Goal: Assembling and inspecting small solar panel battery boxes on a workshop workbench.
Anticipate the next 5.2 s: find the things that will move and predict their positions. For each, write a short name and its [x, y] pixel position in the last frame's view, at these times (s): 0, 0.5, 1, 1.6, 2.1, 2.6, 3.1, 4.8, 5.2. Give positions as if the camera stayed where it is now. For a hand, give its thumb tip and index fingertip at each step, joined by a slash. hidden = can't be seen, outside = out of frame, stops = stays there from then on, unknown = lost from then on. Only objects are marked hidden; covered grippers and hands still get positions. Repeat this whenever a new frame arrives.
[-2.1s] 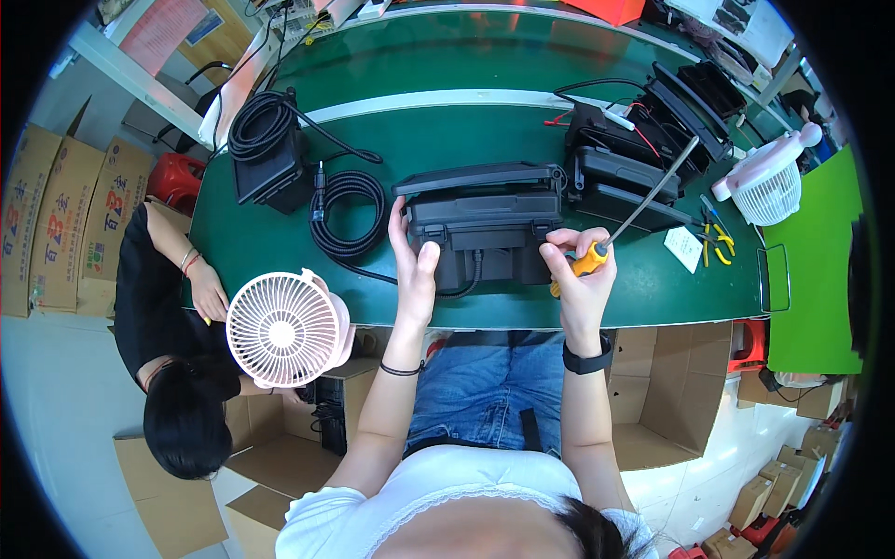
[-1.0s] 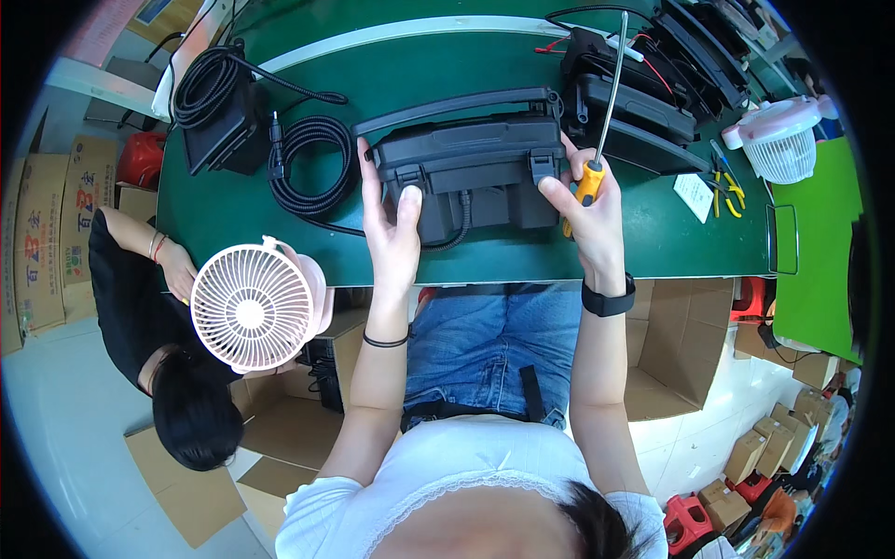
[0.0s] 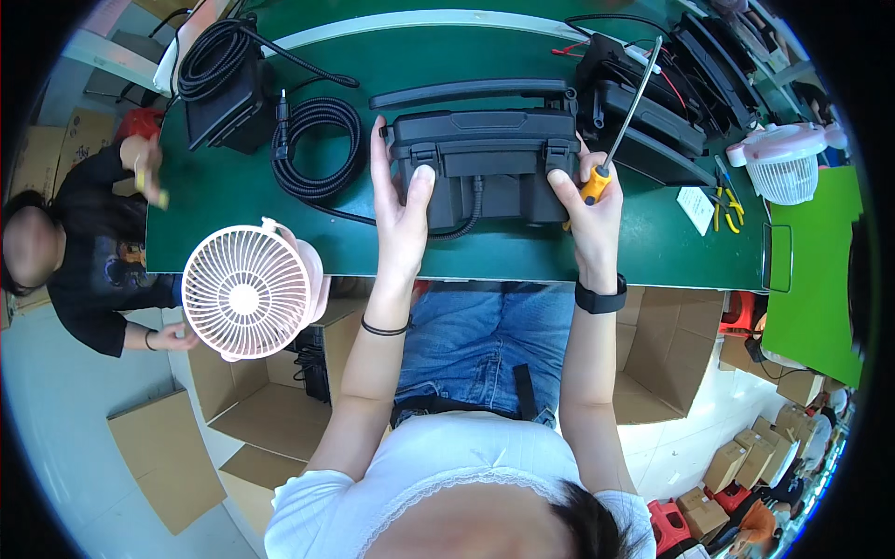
black solar panel battery box with cable: [480, 157] [471, 161] [419, 150] [435, 160] [496, 153] [496, 153] [440, 159] [458, 161] [462, 159]
orange-handled screwdriver: [607, 162] [599, 199] [630, 252] [626, 208] stops
small blue-handled metal file: [724, 173] [724, 173] [724, 173] [724, 173] [724, 173] [718, 176] [756, 177] [507, 173] [504, 172]
left hand: [429, 164]/[373, 120] [431, 187]/[372, 144] [449, 232]/[353, 211] [453, 264]/[367, 242] [443, 194]/[416, 134] [488, 216]/[485, 143] [367, 46]/[378, 32] [405, 31]/[496, 67] [422, 39]/[497, 74]
right hand: [547, 174]/[580, 176] [572, 205]/[593, 202] [635, 264]/[639, 256] [658, 225]/[670, 219] [717, 211]/[724, 202] [726, 185]/[728, 176] [756, 182]/[758, 172] [514, 193]/[507, 156] [508, 190]/[507, 152]

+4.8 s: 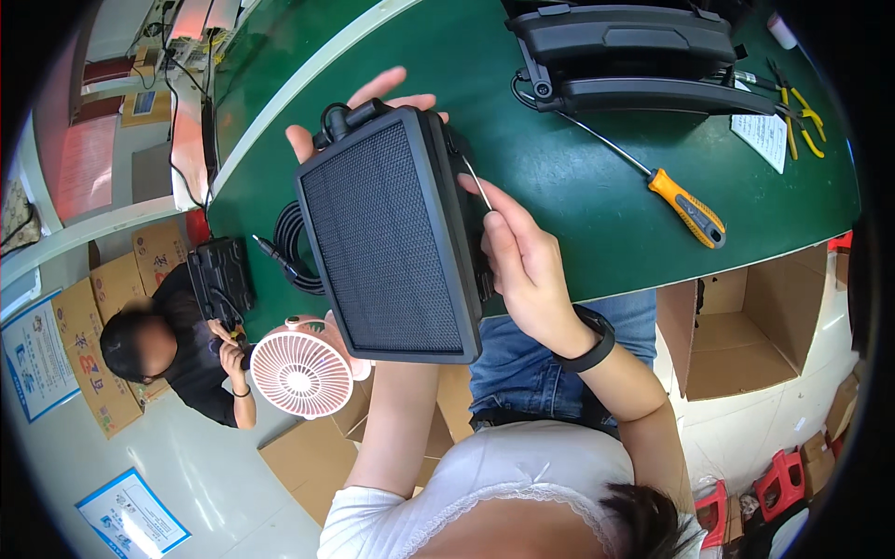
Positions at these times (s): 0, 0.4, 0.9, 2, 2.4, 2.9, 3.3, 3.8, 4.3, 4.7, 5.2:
black solar panel battery box with cable: [394, 231] [393, 230] [396, 230] [399, 232] [399, 233] [399, 233] [398, 233] [401, 233] [401, 232] [404, 219] [403, 206]
small blue-handled metal file: [481, 191] [478, 190] [480, 187] [477, 182] [474, 180] [474, 178] [471, 177] [473, 176] [468, 169] [481, 170] [506, 226]
left hand: [279, 129]/[391, 89] [299, 122]/[394, 99] [306, 122]/[400, 100] [303, 132]/[392, 107] [303, 135]/[391, 106] [296, 135]/[384, 107] [296, 137]/[377, 102] [300, 123]/[386, 88] [303, 114]/[393, 81] [290, 117]/[339, 81] [360, 324]/[313, 269]
right hand: [490, 218]/[471, 172] [485, 215]/[470, 167] [489, 211]/[473, 159] [488, 201]/[469, 157] [485, 200]/[466, 153] [487, 198]/[466, 154] [485, 199]/[464, 154] [484, 194]/[466, 155] [480, 185]/[460, 154] [483, 188]/[464, 160] [501, 234]/[488, 230]

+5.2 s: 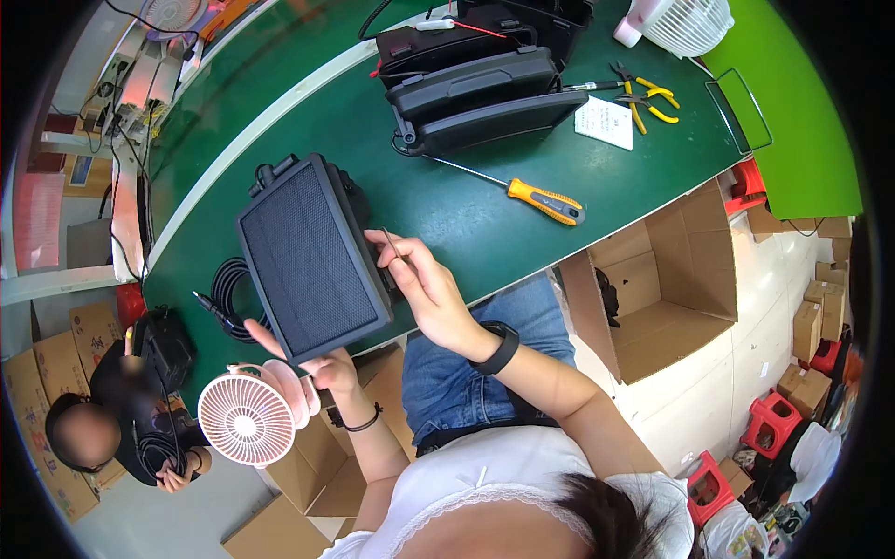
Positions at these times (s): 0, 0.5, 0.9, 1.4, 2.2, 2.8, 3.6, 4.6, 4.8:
black solar panel battery box with cable: [315, 256] [310, 256] [318, 259] [315, 256] [313, 243] [329, 258] [312, 268] [326, 264] [333, 265]
small blue-handled metal file: [393, 246] [592, 116] [667, 77] [665, 86] stops
yellow-handled bent-nose pliers: [650, 101] [650, 101] [650, 101] [655, 105] [537, 210] [430, 240] [346, 242] [389, 273] [394, 259]
left hand: [290, 355]/[245, 322] [344, 337]/[251, 324] [313, 357]/[260, 322] [251, 232]/[236, 197] [369, 306]/[299, 296] [271, 255]/[235, 239] [324, 346]/[238, 298] [307, 327]/[277, 316] [322, 353]/[290, 322]
right hand: [393, 260]/[383, 260] [556, 154]/[557, 131] [678, 92]/[673, 74] [661, 119]/[652, 81] [498, 198]/[502, 192] [411, 242]/[410, 223] [346, 229]/[390, 202] [374, 283]/[414, 251] [383, 268]/[403, 220]

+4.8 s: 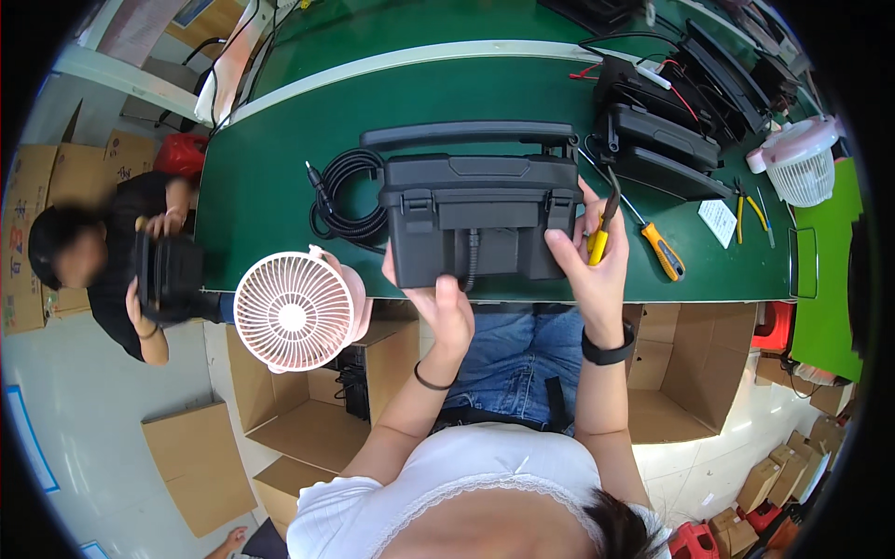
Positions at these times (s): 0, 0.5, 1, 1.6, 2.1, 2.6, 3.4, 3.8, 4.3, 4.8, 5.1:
black solar panel battery box with cable: [478, 207] [498, 223] [512, 173] [525, 200] stops
yellow-handled bent-nose pliers: [604, 228] [581, 169] [592, 131] [562, 183] [565, 182] [566, 186] [565, 185] [562, 185] [563, 186] [571, 198] [576, 199]
left hand: [435, 279]/[396, 237] [485, 363]/[464, 332] [482, 174]/[476, 156] [497, 95]/[511, 94] [503, 98]/[509, 114] [506, 101]/[503, 120] stops
right hand: [545, 232]/[578, 204] [553, 198]/[556, 165] [555, 133]/[588, 126] [556, 180]/[574, 181] [554, 181]/[569, 180] [554, 185]/[570, 187] [553, 184]/[570, 188] [552, 185]/[568, 190] [551, 184]/[567, 188] [550, 204]/[570, 184] [566, 214]/[577, 168]

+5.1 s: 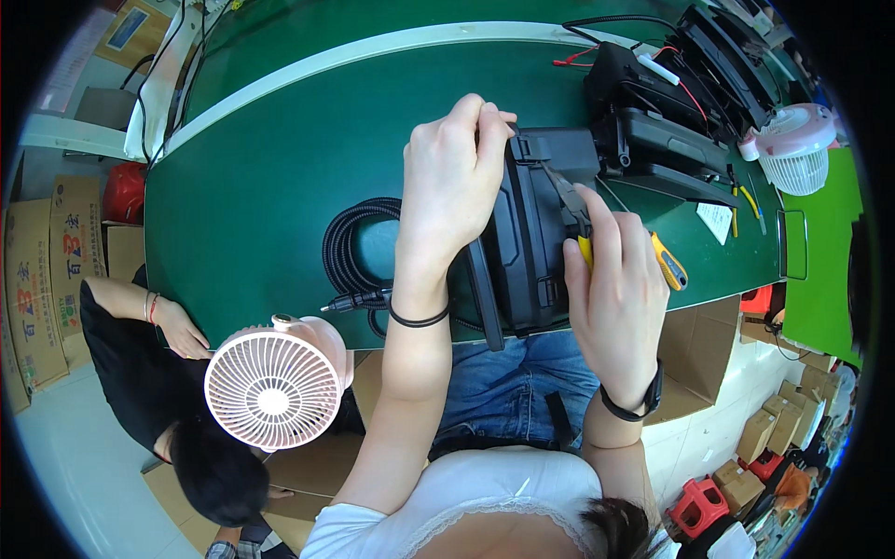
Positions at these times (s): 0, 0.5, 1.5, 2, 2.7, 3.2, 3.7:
black solar panel battery box with cable: [526, 233] [520, 234] [519, 231] [515, 231] [527, 232] [553, 233] [561, 263]
yellow-handled bent-nose pliers: [578, 218] [562, 215] [562, 205] [556, 198] [574, 213] [747, 266] [659, 271]
left hand: [491, 104]/[491, 130] [490, 105]/[490, 130] [492, 104]/[491, 128] [491, 103]/[488, 127] [491, 101]/[490, 123] [487, 102]/[492, 120] [512, 222]/[464, 152]
right hand: [573, 245]/[587, 192] [551, 232]/[573, 213] [554, 218]/[571, 212] [551, 210]/[568, 203] [579, 236]/[587, 215] [736, 254]/[752, 256] [625, 263]/[643, 250]

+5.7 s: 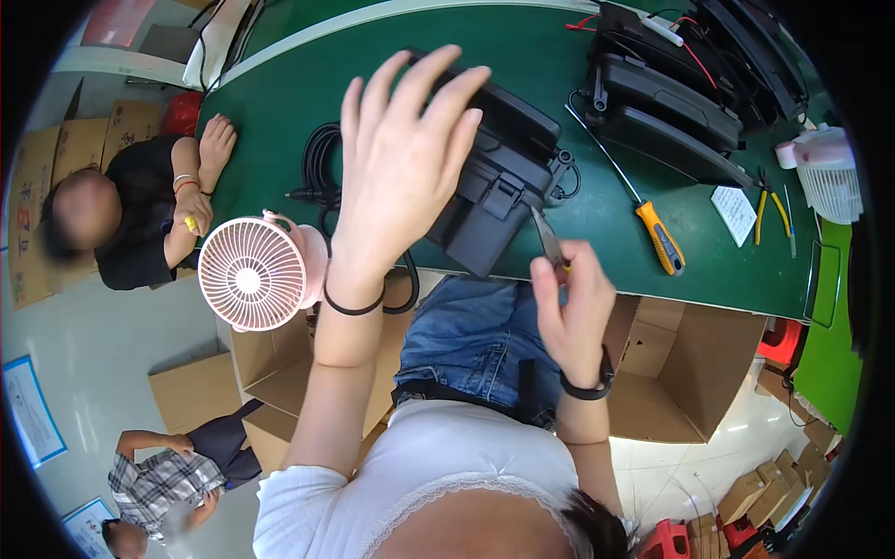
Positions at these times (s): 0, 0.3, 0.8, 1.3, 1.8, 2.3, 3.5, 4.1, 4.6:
black solar panel battery box with cable: [478, 175] [462, 166] [458, 165] [461, 164] [461, 166] [473, 167] [480, 165] [458, 171] [473, 164]
yellow-handled bent-nose pliers: [554, 252] [557, 230] [552, 219] [554, 205] [558, 202] [618, 227] [658, 255] [774, 242] [783, 258]
left hand: [469, 122]/[496, 86] [501, 170]/[517, 153] [500, 169]/[521, 147] [507, 172]/[523, 155] [507, 171]/[520, 149] [453, 167]/[471, 138] [412, 194]/[368, 140] [390, 187]/[375, 148] [413, 195]/[386, 143]
right hand: [524, 265]/[540, 260] [540, 240]/[567, 242] [543, 237]/[571, 248] [555, 233]/[589, 236] [557, 225]/[596, 224] [590, 237]/[611, 255] [635, 245]/[668, 248] [768, 243]/[784, 234] [636, 258]/[649, 217]

